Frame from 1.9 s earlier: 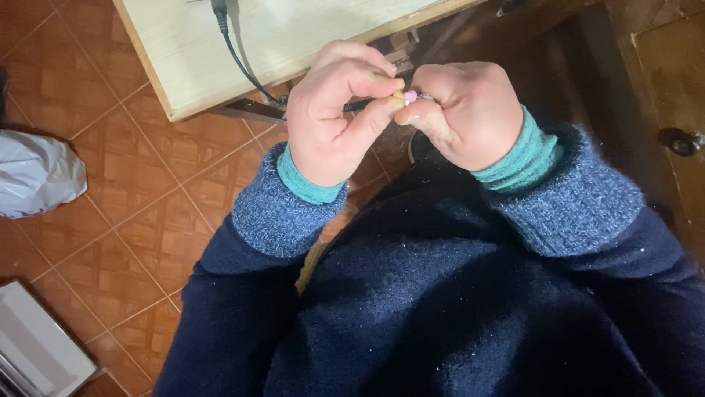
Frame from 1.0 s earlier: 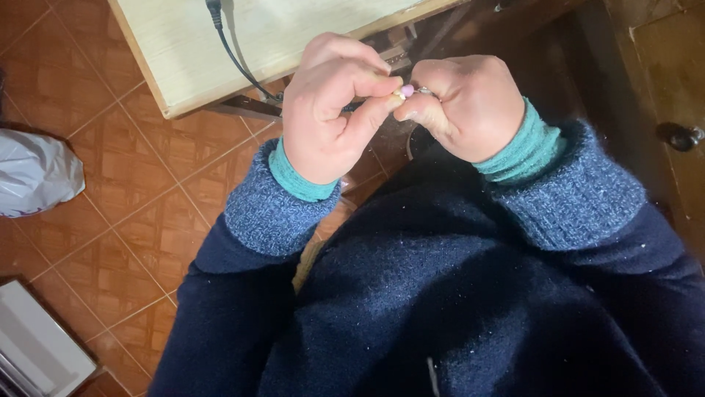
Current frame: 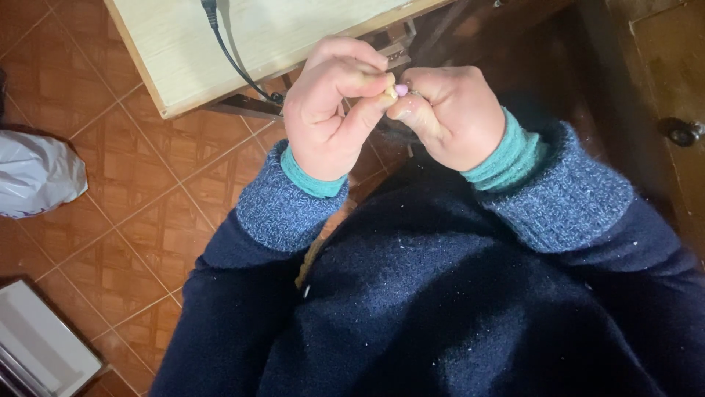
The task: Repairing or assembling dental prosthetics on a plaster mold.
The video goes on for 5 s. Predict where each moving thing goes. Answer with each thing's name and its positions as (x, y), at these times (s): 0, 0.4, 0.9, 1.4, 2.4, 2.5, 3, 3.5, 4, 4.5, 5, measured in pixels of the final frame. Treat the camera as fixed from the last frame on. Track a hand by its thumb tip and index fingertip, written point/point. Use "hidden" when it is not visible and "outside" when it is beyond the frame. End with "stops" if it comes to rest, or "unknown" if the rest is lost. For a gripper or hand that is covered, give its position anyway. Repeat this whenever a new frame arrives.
small artificial tooth: (391, 92) (388, 97) (395, 96) (392, 96) (395, 102) stops
left hand: (390, 91)/(384, 85) (392, 94)/(380, 92) (394, 93)/(384, 89) (388, 96)/(386, 89) (396, 102)/(386, 96) (396, 103)/(386, 96) (393, 100)/(386, 98) (397, 101)/(385, 98) stops
right hand: (386, 111)/(396, 108) (386, 113)/(398, 109) (390, 113)/(416, 108) (390, 116)/(431, 109) (391, 123)/(432, 113) (390, 123)/(431, 113) (391, 123)/(417, 117) (389, 123)/(418, 114) (389, 120)/(421, 115) (390, 120)/(426, 113) (388, 121)/(429, 110)

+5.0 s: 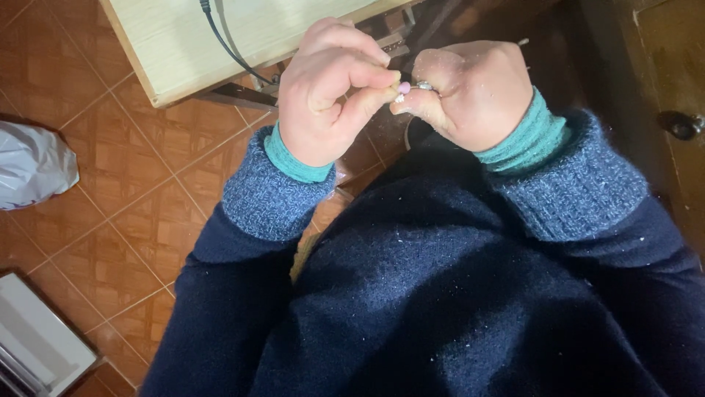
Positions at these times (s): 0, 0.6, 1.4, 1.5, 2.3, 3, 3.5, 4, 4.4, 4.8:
small artificial tooth: (394, 87) (394, 88) (391, 88) (391, 89) (392, 86) (391, 85) (395, 88) (393, 97) (395, 100) (400, 102)
left hand: (391, 84)/(380, 78) (389, 88)/(380, 82) (391, 86)/(380, 82) (391, 86)/(380, 82) (392, 85)/(380, 81) (391, 82)/(378, 76) (395, 82)/(383, 81) (394, 93)/(387, 88) (397, 93)/(390, 87) (407, 103)/(392, 94)
right hand: (388, 104)/(431, 92) (389, 105)/(429, 96) (386, 104)/(406, 101) (387, 104)/(408, 100) (387, 100)/(413, 93) (387, 99)/(403, 97) (389, 104)/(432, 89) (389, 116)/(424, 96) (390, 122)/(421, 95) (391, 122)/(417, 103)

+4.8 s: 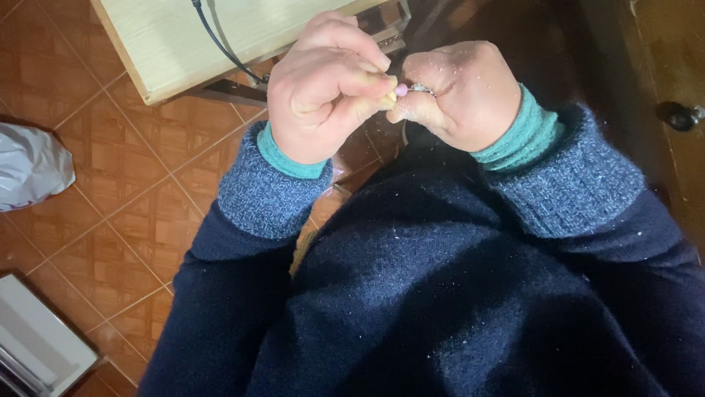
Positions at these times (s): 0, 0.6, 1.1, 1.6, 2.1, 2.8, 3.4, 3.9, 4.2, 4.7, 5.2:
rotary handpiece with pink grinding bit: (419, 87) (421, 87) (451, 75) (454, 56) (451, 57) (451, 69) outside outside outside outside outside
small artificial tooth: (391, 96) (393, 93) (392, 81) (401, 78) (399, 70) (402, 74) hidden hidden hidden hidden hidden
left hand: (398, 97)/(382, 88) (394, 89)/(386, 82) (392, 78)/(379, 72) (396, 83)/(401, 66) (401, 75)/(393, 62) (406, 85)/(390, 71) outside (417, 113)/(416, 102) (415, 77)/(409, 67) outside outside
right hand: (384, 116)/(410, 96) (385, 112)/(413, 92) (406, 86)/(421, 84) (405, 78)/(404, 81) (408, 68)/(404, 74) (416, 72)/(412, 76) (440, 23)/outside outside outside (589, 143)/(625, 91) outside

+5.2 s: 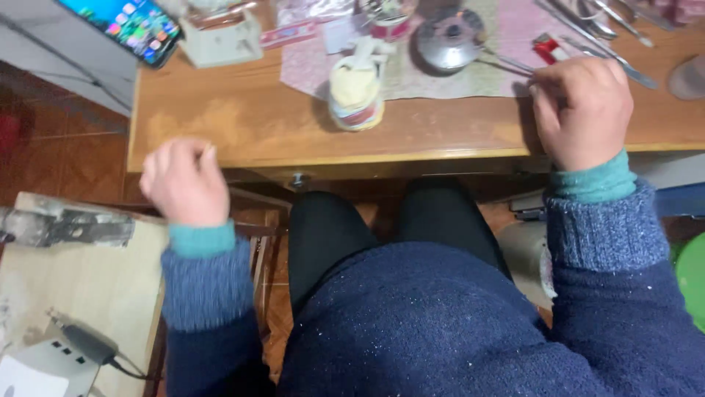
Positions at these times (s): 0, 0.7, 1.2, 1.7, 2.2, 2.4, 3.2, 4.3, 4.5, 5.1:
hinged articulator with denture molds: (357, 88) (357, 88) (343, 94) (338, 70) (315, 72) (305, 86) (320, 126) (308, 130) stops
metal wax spatula: (509, 64) (515, 88) (522, 52) (535, 46) (524, 42) (517, 43) outside hidden hidden hidden
left hand: (209, 155)/(203, 156) (306, 113)/(279, 82) (347, 115)/(348, 60) (308, 8)/outside (317, 15)/outside (318, 16)/outside (376, 83)/(386, 85) (371, 87)/(380, 90) stops
right hand: (546, 96)/(545, 89) (514, 93)/(509, 68) (510, 49)/(500, 39) (559, 29)/(519, 30) (556, 29)/(509, 34) (544, 32)/(505, 33) outside outside outside outside

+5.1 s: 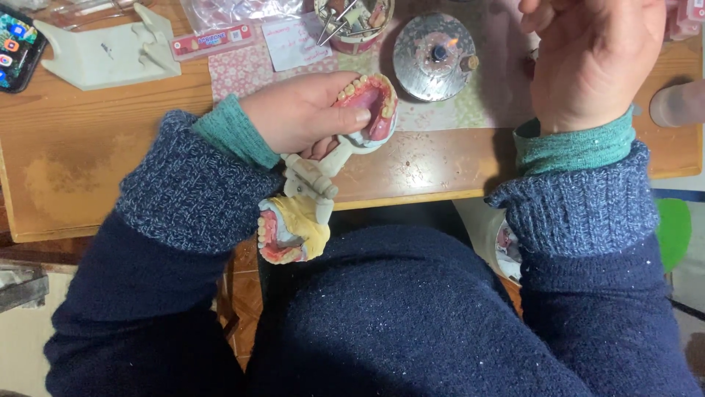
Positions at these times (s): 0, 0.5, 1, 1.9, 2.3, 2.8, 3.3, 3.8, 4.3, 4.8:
metal wax spatula: hidden hidden hidden hidden (475, 117) (444, 133) (450, 134) hidden hidden hidden
left hand: (366, 118)/(374, 118) (364, 117)/(376, 113) (367, 119)/(375, 115) (366, 116)/(374, 114) (366, 120)/(388, 98) (363, 122)/(389, 97) (364, 124)/(390, 97) (361, 120)/(380, 109) stops
right hand: outside/(568, 8) outside/(564, 14) outside/(564, 0) outside/(569, 9) (532, 101)/(494, 122) (487, 137)/(464, 141) (493, 133)/(472, 138) outside/(580, 24) outside/(561, 16) outside/(577, 11)

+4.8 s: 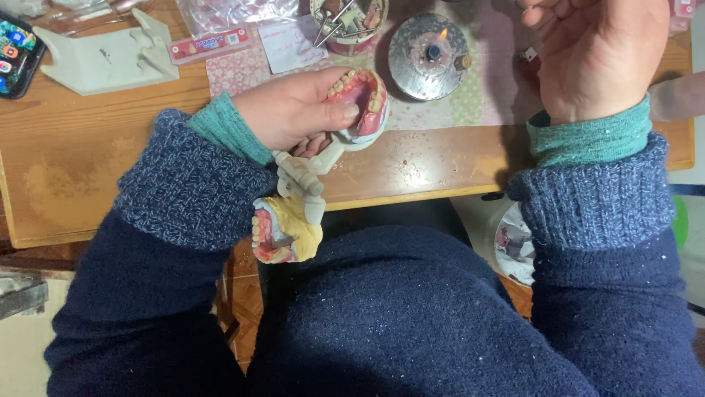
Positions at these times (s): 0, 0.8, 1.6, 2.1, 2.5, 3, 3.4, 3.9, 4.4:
hinged articulator with denture molds: (300, 181) (304, 181) (304, 184) (306, 193) (313, 192) (236, 187) (153, 190) (160, 184) (165, 180)
metal wax spatula: hidden (447, 126) (433, 130) (557, 76) (512, 102) (470, 95) (469, 103) stops
left hand: (355, 115)/(373, 103) (358, 122)/(385, 91) (359, 125)/(387, 93) (360, 128)/(378, 117) (344, 113)/(357, 88) (185, 95)/(194, 80) (76, 126)/(82, 116) (89, 122)/(96, 107) (83, 117)/(87, 112)
right hand: outside/(570, 3) (498, 110)/(475, 119) (482, 118)/(459, 122) (589, 110)/(570, 72) (522, 115)/(519, 110) (510, 117)/(495, 105) (311, 222)/(282, 179) (443, 179)/(475, 119) (572, 158)/(576, 159)

